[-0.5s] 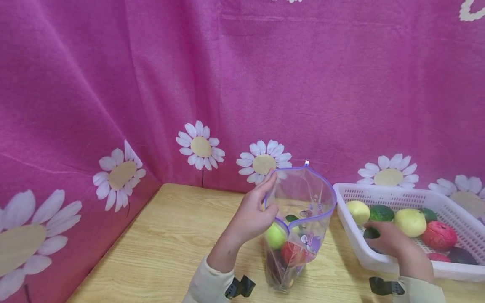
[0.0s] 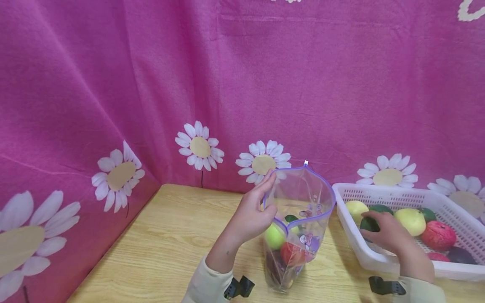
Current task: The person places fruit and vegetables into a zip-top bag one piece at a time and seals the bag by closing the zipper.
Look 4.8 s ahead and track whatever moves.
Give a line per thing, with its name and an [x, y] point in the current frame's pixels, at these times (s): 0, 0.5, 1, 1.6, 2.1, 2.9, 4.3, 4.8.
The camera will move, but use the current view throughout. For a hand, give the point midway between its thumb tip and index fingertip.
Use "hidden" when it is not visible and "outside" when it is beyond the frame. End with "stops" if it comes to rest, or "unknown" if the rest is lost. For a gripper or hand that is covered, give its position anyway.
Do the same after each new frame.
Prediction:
clear zip-top bag with purple zipper: [296, 227] [296, 228] [293, 229] [293, 228] [285, 222] stops
dark red apple: [294, 252] [294, 252] [294, 252] [294, 252] [276, 247] [287, 252] stops
green avocado: [371, 225] [364, 182] [321, 198] [301, 225] [287, 223] [291, 226] stops
left hand: [277, 187] [278, 188] [280, 189] [278, 189] [273, 183] [267, 183] [261, 182] [262, 183]
right hand: [359, 219] [358, 183] [315, 195] [315, 202] [317, 199] [316, 196] unknown

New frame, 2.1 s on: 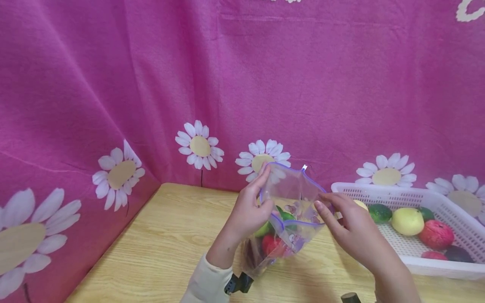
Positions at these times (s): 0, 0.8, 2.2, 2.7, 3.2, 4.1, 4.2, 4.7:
dark red apple: [276, 246] [286, 250] stops
yellow pear: [407, 221] [407, 221] hidden [406, 224] [390, 200] [293, 183] [292, 188] [295, 191]
left hand: [273, 182] [266, 181] [261, 181] [262, 182] [263, 181] [268, 182] [268, 183] [264, 184]

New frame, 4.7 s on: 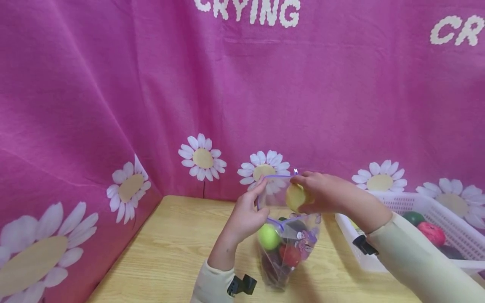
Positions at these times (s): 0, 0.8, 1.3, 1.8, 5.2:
dark red apple: [291, 254] [291, 254] [291, 254] [280, 254] [283, 256]
green avocado: [296, 228] [296, 228] [296, 228] [285, 232] [291, 226]
yellow pear: [299, 197] [282, 211] stops
left hand: [269, 191] [266, 189] [282, 199] [281, 213] [257, 187]
right hand: [296, 194] [303, 193] [307, 188] [307, 185] unknown

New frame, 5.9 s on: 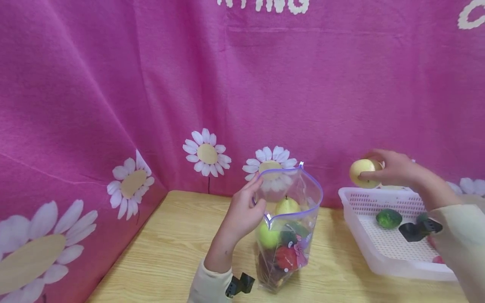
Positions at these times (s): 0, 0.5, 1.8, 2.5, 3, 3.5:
pale yellow round pear: [365, 173] [320, 167] [274, 238] stops
right hand: [357, 168] [315, 168] [299, 187] [310, 183] [311, 178] [306, 179]

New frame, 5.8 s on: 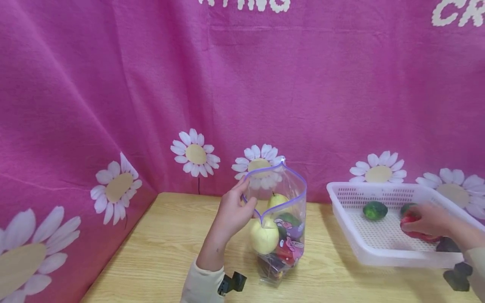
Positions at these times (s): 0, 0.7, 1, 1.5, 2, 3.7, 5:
small red peach: [415, 226] [328, 167] [302, 176] [287, 230] stops
black avocado: [448, 246] [448, 246] [448, 246] [448, 246] [448, 246] hidden [405, 229]
right hand: [396, 220] [323, 168] [298, 174] [296, 182] [298, 184] unknown

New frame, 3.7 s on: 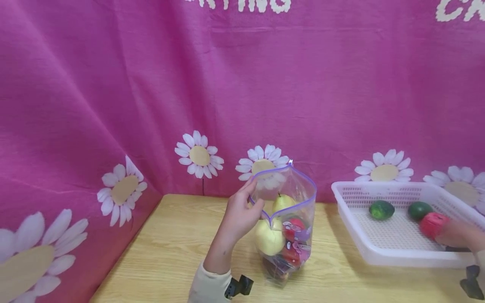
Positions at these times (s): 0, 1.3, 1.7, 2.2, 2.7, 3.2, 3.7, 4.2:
black avocado: hidden [412, 229] [387, 197] [310, 175] [289, 188] [282, 192] [268, 209] [268, 209]

